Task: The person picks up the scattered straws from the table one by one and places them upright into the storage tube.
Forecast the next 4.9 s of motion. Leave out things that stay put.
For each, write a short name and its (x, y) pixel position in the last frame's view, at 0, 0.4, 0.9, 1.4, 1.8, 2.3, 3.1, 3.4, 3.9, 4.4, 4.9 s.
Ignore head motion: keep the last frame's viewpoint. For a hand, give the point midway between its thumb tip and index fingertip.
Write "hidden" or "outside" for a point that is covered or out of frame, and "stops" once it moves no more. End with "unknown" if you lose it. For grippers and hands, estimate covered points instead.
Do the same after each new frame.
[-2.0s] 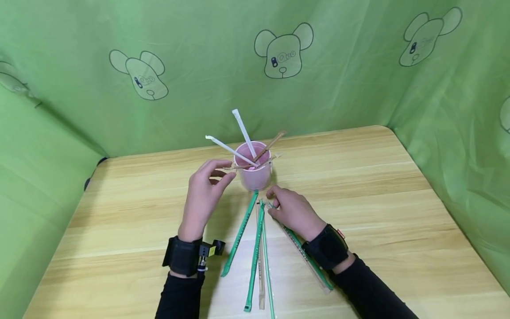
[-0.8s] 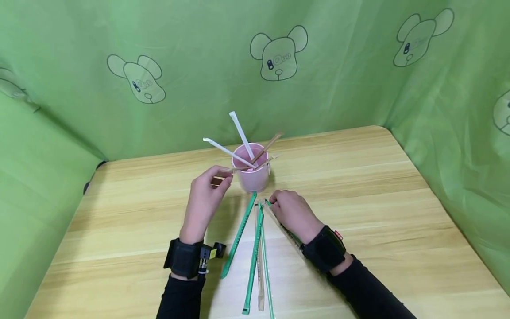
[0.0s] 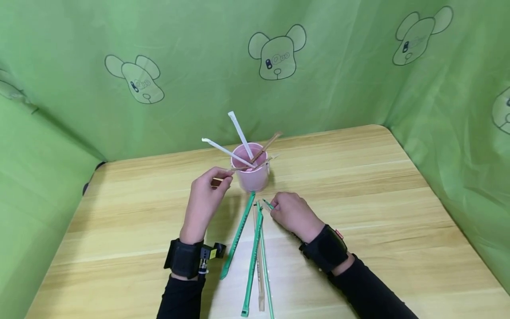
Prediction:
green wrapped straw: (273, 208) (298, 231) (293, 212) (286, 190) (281, 177) (282, 163) (265, 152) (270, 155) (261, 163) stops
green wrapped straw: (238, 235) (238, 235) (238, 235) (238, 235) (238, 235) (238, 235) (239, 234) (238, 233) (235, 230) (232, 231) (227, 221)
left hand: (234, 176) (236, 181) (242, 190) (243, 200) (245, 203) (246, 206) (249, 211) (250, 211) (249, 213) (247, 214) (242, 202)
right hand: (275, 209) (274, 199) (274, 179) (280, 165) (285, 161) (297, 157) (282, 156) (286, 151) (269, 160) (276, 165) (275, 171)

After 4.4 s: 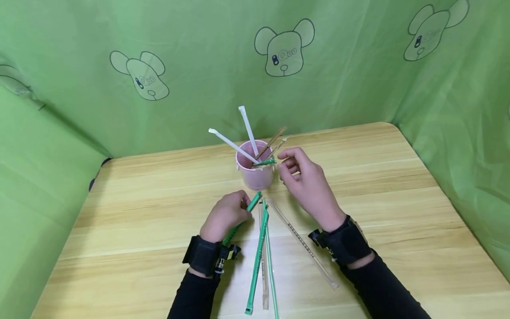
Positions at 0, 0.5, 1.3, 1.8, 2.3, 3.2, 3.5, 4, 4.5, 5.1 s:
green wrapped straw: (236, 229) (231, 219) (222, 210) (220, 165) (226, 158) (234, 158) (238, 162) (237, 162) (238, 164) (240, 166)
left hand: (252, 212) (247, 200) (236, 188) (222, 157) (220, 156) (229, 158) (236, 161) (236, 161) (236, 166) (242, 179)
right hand: (281, 163) (280, 170) (274, 177) (272, 180) (273, 184) (270, 186) (270, 188) (269, 191) (270, 193) (278, 208)

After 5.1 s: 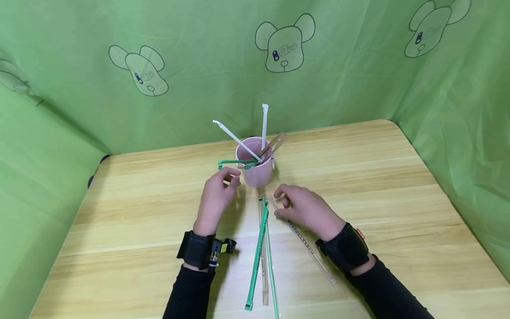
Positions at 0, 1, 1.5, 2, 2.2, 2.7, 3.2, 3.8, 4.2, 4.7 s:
brown paper-wrapped straw: (303, 240) (304, 232) (302, 230) (277, 185) (279, 180) (284, 161) (290, 148) (274, 154) (271, 159) (271, 159)
brown paper-wrapped straw: (264, 253) (264, 253) (264, 253) (264, 253) (264, 253) (264, 253) (264, 253) (264, 253) (254, 247) (259, 251)
thin light green straw: (271, 260) (271, 260) (271, 260) (271, 260) (271, 260) (271, 260) (271, 260) (271, 260) (253, 258) (261, 260)
left hand: (241, 175) (247, 183) (248, 189) (252, 196) (255, 199) (261, 205) (265, 209) (268, 210) (267, 213) (267, 218)
right hand: (278, 205) (285, 208) (280, 201) (278, 187) (280, 178) (292, 156) (300, 144) (278, 150) (270, 157) (269, 159)

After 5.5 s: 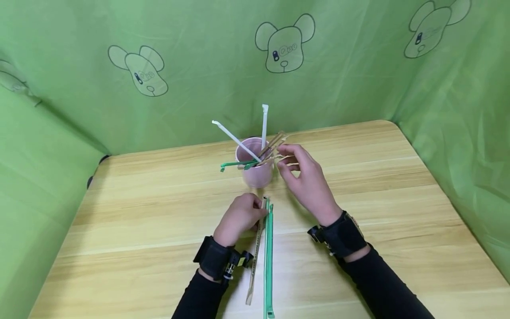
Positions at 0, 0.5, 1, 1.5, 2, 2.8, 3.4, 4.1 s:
brown paper-wrapped straw: (257, 250) (251, 238) (247, 225) (241, 216) (245, 194) (219, 168) (211, 155) (236, 161)
left hand: (267, 214) (264, 204) (259, 196) (252, 188) (253, 181) (216, 160) (206, 153) (236, 157)
right hand: (280, 157) (279, 158) (277, 160) (274, 162) (275, 164) (274, 165) (275, 167) (275, 172)

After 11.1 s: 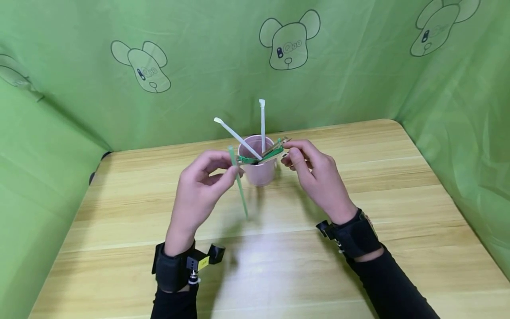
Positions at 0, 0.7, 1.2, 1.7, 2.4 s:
thin light green straw: (239, 183) (210, 159) (229, 153) stops
left hand: (239, 167) (197, 158) (220, 152) (223, 150) (224, 153)
right hand: (289, 149) (287, 150) (287, 151) (286, 154) (284, 160)

